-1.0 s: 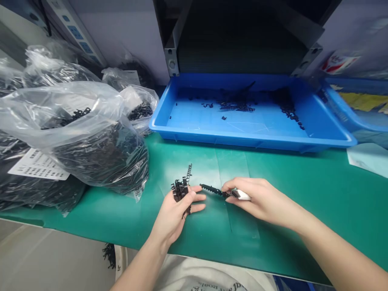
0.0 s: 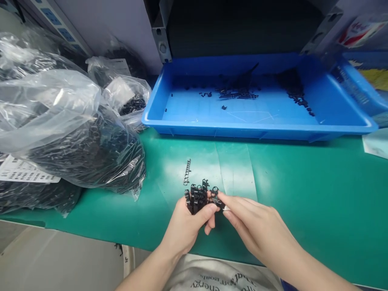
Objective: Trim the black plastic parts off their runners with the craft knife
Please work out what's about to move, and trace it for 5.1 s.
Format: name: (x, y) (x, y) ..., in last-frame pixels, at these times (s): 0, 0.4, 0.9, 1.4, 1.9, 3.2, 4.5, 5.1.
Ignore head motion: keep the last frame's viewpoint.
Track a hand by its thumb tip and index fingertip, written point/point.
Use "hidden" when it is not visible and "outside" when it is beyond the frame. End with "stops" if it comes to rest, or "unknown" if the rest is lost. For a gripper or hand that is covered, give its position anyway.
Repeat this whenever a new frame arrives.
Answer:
white craft knife: (227, 209) (227, 210) (221, 210) (221, 194) (171, 181) hidden hidden (367, 190)
black plastic ringed strip: (187, 172) (187, 172) (187, 172) (187, 172) (187, 172) (210, 194) hidden hidden
left hand: (217, 200)/(218, 205) (218, 204)/(219, 210) (214, 202)/(211, 216) (204, 199)/(204, 215) unknown
right hand: (228, 211)/(213, 196) (228, 213)/(214, 198) (224, 211)/(211, 196) (217, 186)/(215, 181) (194, 165)/(187, 169) (231, 206)/(213, 191) (240, 194)/(231, 180) (301, 187)/(286, 178)

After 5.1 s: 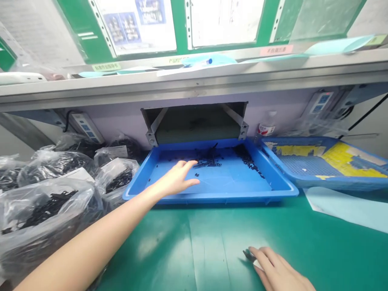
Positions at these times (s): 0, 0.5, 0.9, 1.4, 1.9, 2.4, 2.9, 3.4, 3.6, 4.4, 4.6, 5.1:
white craft knife: (257, 264) hidden hidden hidden (301, 280) stops
pile of black runners with parts: (208, 160) (217, 158) (219, 156) (224, 171) (226, 191) (215, 252) stops
black runner with ringed strips: hidden hidden hidden hidden hidden hidden (200, 124) (252, 228) outside outside outside outside
bunch of black ringed strips: hidden hidden hidden hidden hidden hidden hidden hidden hidden (179, 284) outside (174, 281)
left hand: (197, 181)/(196, 163) (217, 155)/(213, 156) (221, 157)/(217, 155) (227, 162)/(226, 164) (227, 169)/(230, 174) (215, 216)/(214, 217) (205, 122)/(202, 121) (236, 194)/(234, 202) (230, 278)/(230, 280) outside outside (187, 250)/(196, 252)
right hand: (262, 262)/(251, 250) (261, 191)/(251, 188) (213, 148)/(212, 146) (221, 155)/(223, 156) (232, 167)/(229, 163) (244, 244)/(231, 222) unknown

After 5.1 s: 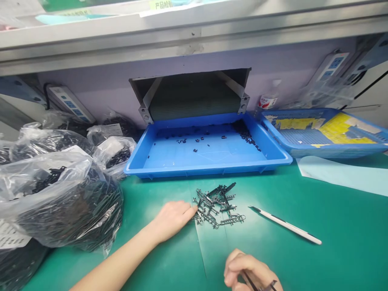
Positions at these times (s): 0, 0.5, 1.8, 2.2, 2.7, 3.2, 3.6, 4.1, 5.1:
black runner with ringed strips: (236, 273) (255, 273) hidden hidden hidden hidden hidden hidden hidden
bunch of bare black runners: hidden hidden (231, 285) (256, 286) (228, 275) (232, 275) (236, 280) (289, 279) (244, 271)
bunch of black ringed strips: (177, 231) (164, 217) (193, 250) (185, 248) (175, 245) (171, 240) (184, 254) (201, 205) (178, 246)
left hand: (188, 210)/(197, 212) (179, 216)/(177, 217) (204, 249)/(203, 266) (194, 181)/(200, 177) (187, 271)/(186, 260) (185, 239)/(188, 242) (201, 252)/(199, 271) (215, 210)/(208, 207) (195, 237)/(198, 252)

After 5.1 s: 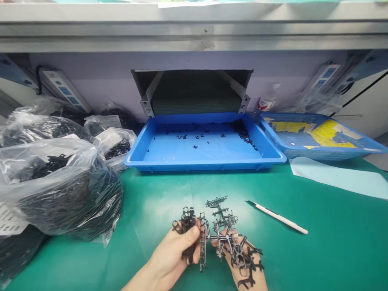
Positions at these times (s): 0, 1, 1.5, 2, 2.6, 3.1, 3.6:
bunch of bare black runners: (242, 255) (241, 260) (273, 260) (271, 251) (244, 239) (242, 242) (257, 235)
bunch of black ringed strips: (187, 229) (195, 239) (175, 193) (172, 190) stops
black runner with ringed strips: (221, 210) (221, 210) (221, 210) (224, 212) (224, 238) (228, 257) (223, 229)
left hand: (201, 223)/(202, 238) (210, 241)/(209, 250) (178, 198)/(175, 184) (218, 202)/(217, 202) (208, 239)/(219, 236) (211, 247)/(213, 247) (201, 231)/(195, 243)
right hand: (233, 234)/(217, 232) (233, 262)/(221, 244) (253, 247)/(245, 255) (260, 246)/(251, 252) (232, 239)/(225, 235) (222, 254)/(222, 242) (237, 230)/(234, 230)

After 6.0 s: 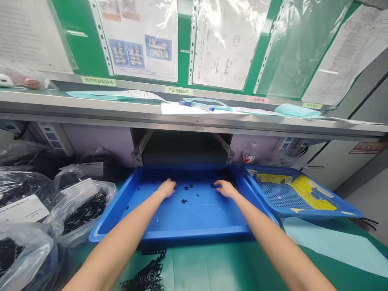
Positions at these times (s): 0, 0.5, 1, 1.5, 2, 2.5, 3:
handful of small black clips: hidden hidden hidden (184, 185) (166, 182) (151, 173) hidden
left hand: (176, 190)/(175, 187) (178, 182)/(175, 183) (194, 186)/(191, 183) (190, 177)/(188, 181) (170, 175)/(169, 182) (157, 173)/(156, 174) (165, 178)/(163, 176)
right hand: (213, 186)/(214, 185) (207, 178)/(207, 179) (194, 174)/(195, 174) (195, 175)/(195, 178) (180, 200)/(184, 201) (191, 175)/(193, 182) (174, 203)/(171, 201)

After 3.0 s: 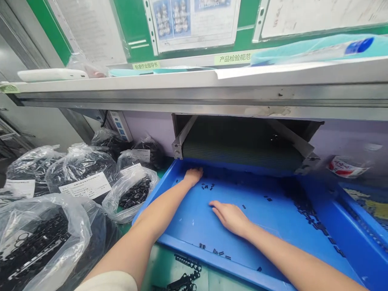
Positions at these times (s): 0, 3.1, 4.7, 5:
left hand: (204, 175)/(201, 172) (185, 181)/(181, 178) unknown
right hand: (213, 210)/(209, 206) (282, 197)/(270, 197) (197, 204)/(194, 211) (318, 235)/(315, 239)

